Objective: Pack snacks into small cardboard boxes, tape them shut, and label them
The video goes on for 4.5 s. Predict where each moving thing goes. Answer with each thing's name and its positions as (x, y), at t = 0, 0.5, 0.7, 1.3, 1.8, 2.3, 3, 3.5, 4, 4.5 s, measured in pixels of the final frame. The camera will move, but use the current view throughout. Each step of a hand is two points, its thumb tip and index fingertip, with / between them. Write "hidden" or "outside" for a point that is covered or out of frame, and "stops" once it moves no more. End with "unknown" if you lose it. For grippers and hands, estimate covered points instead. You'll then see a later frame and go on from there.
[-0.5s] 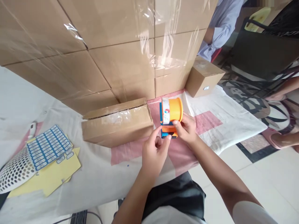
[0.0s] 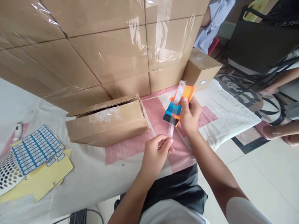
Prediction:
small brown cardboard box: (107, 122) (107, 122) (107, 122) (107, 122) (107, 122) (107, 122) (106, 112) (108, 113) (96, 119) (96, 119)
orange and blue tape dispenser: (178, 103) (169, 109) (166, 111) (163, 106) stops
strip of clear tape: (171, 130) (169, 134) (163, 135) (138, 145) (98, 124) (104, 113) (107, 109) (110, 108) (105, 106) (105, 106)
left hand: (170, 136)/(171, 142) (170, 134)/(169, 145) (164, 134)/(166, 141) (142, 145)/(148, 150) (106, 128)/(102, 118) (111, 122)/(111, 119) (109, 119)/(116, 113) (113, 125)/(119, 115) (36, 158)/(28, 158) (19, 175)/(20, 178)

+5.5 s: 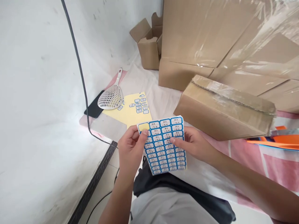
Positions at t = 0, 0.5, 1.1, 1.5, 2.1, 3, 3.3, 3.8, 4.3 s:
sheet of blue-bordered labels: (164, 145) (168, 149) (167, 148) (168, 149) (167, 148) (137, 113) stops
small blue-bordered label sticker: (155, 124) (170, 135) (169, 136) (169, 138) (171, 135) (150, 132) (154, 135) (232, 163) (246, 129)
left hand: (149, 128)/(148, 128) (160, 133)/(155, 124) (171, 138)/(166, 132) (171, 141)/(167, 133) (169, 137)/(173, 134) (149, 133)/(142, 124) (154, 137)/(150, 135) (222, 155)/(233, 152) (215, 121)/(226, 108)
right hand: (168, 144)/(166, 139) (174, 138)/(173, 141) (175, 137)/(171, 143) (176, 138)/(173, 145) (175, 136)/(171, 143) (145, 94)/(141, 95) (154, 117)/(153, 123) (239, 165)/(236, 168) (245, 131)/(248, 139)

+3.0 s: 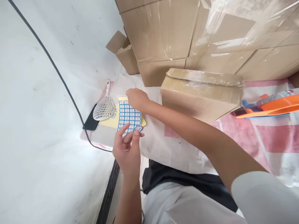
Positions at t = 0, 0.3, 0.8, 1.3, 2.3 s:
small blue-bordered label sticker: (138, 129) (142, 132) (219, 140) (229, 105) (218, 106)
left hand: (137, 130)/(130, 125) (142, 133)/(139, 133) (208, 135)/(215, 129) (197, 105)/(202, 90) (201, 107)/(211, 92)
right hand: (131, 98)/(129, 99) (137, 115)/(139, 121) (226, 140)/(224, 144) (229, 107)/(233, 114) (217, 106)/(225, 94)

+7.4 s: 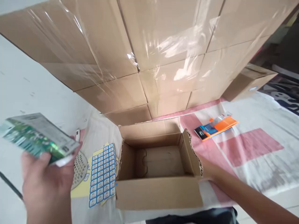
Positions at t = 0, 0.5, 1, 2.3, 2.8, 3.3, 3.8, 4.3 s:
long brown cardboard box: hidden (156, 167) (161, 173) (156, 160) stops
orange and blue tape dispenser: (216, 126) (216, 126) (216, 126) (211, 138) (225, 129) (243, 127) (215, 124) (215, 124)
green and white snack pouch: (40, 138) (176, 175) (170, 173) hidden hidden hidden hidden hidden
strip of clear tape: hidden hidden hidden hidden (227, 149) (220, 155) (223, 157) (200, 175)
left hand: (59, 131)/(52, 120) (161, 173)/(166, 169) (133, 206)/(125, 172) (225, 159)/(218, 155) (233, 157)/(230, 160) (223, 158)/(222, 167) (227, 162)/(226, 170) (199, 195)/(186, 172)

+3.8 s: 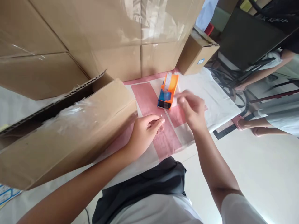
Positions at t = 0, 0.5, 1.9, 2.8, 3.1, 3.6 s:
sheet of blue-bordered labels: (7, 194) (7, 194) (7, 194) outside outside outside
strip of clear tape: (163, 116) (89, 125) hidden hidden hidden hidden
left hand: (165, 120)/(163, 128) (111, 154)/(105, 133) (25, 183)/outside outside outside outside
right hand: (175, 96)/(172, 97) (67, 114)/(105, 116) (122, 119)/(131, 133) outside outside outside

